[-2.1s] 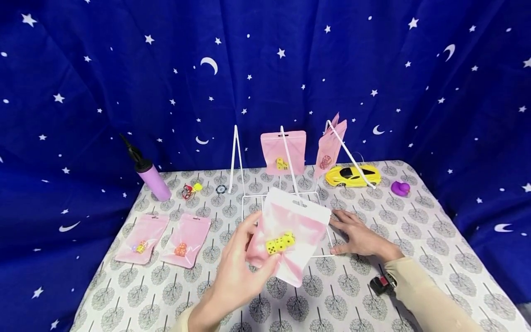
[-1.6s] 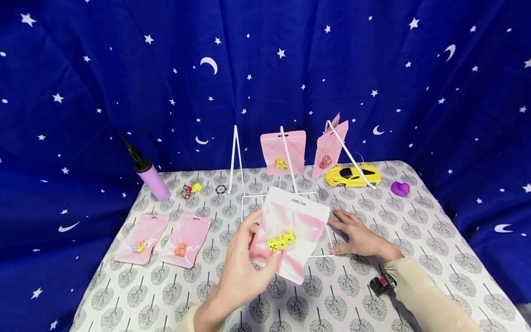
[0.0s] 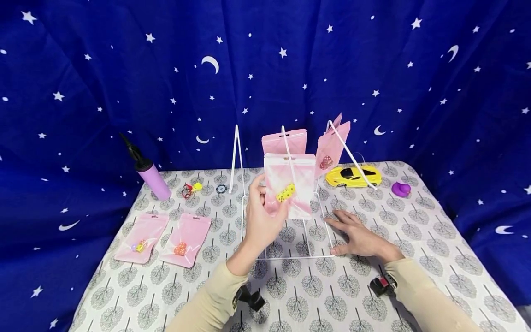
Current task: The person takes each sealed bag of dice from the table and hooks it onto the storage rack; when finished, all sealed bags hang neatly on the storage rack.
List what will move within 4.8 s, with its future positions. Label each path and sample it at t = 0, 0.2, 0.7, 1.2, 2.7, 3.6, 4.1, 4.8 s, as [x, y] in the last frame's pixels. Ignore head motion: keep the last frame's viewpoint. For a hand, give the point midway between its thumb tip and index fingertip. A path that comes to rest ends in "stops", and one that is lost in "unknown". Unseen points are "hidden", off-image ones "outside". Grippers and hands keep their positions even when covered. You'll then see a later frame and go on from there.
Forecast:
pink sealed bag of yellow dice: [290, 186] [288, 179] [287, 168] [286, 164] stops
left hand: [285, 188] [285, 181] [284, 171] [284, 168] [215, 219] [189, 228] stops

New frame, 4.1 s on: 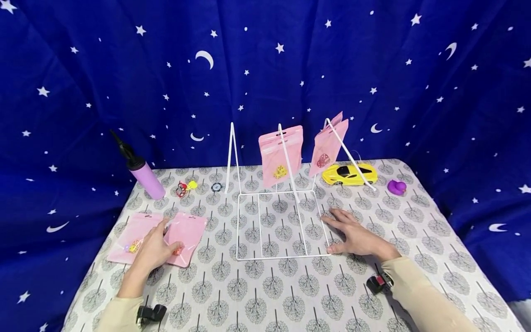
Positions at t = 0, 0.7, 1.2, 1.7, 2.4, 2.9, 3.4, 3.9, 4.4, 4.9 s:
pink sealed bag of orange dice: [182, 240] [183, 238] [185, 237] [189, 234] [201, 238] [216, 229] [219, 227] [222, 219] [228, 195] [235, 169]
left hand: [183, 231] [181, 232] [183, 230] [185, 228] [197, 232] [208, 223] [210, 221] [217, 214] [226, 191] [234, 165]

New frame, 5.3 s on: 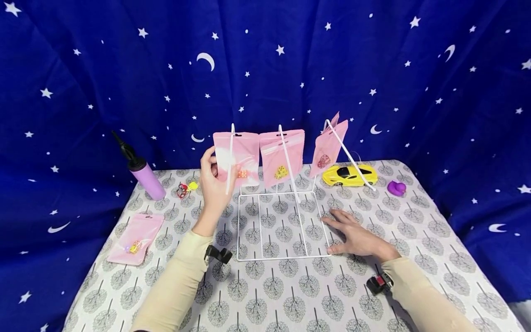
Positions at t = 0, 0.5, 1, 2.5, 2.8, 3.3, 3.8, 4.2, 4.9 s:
left hand: [235, 156] [235, 155] [231, 161] [157, 214] [142, 225] [139, 238] [136, 238] [137, 237] [139, 230]

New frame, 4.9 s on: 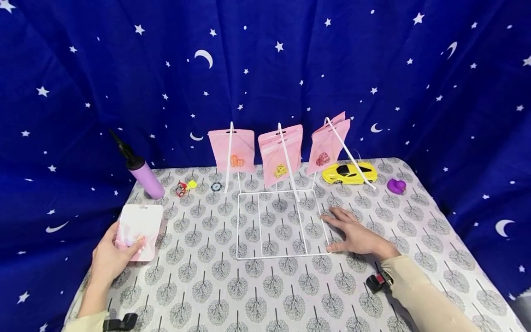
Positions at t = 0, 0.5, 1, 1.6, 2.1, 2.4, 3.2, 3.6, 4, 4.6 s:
pink sealed bag of multicolored dice: [139, 232] [156, 228] [180, 230] [205, 239] [212, 229] [215, 227] [224, 209] [227, 179] [230, 164] [231, 157]
left hand: [138, 229] [155, 225] [178, 229] [198, 239] [208, 228] [210, 227] [221, 208] [226, 180] [230, 165] [232, 157]

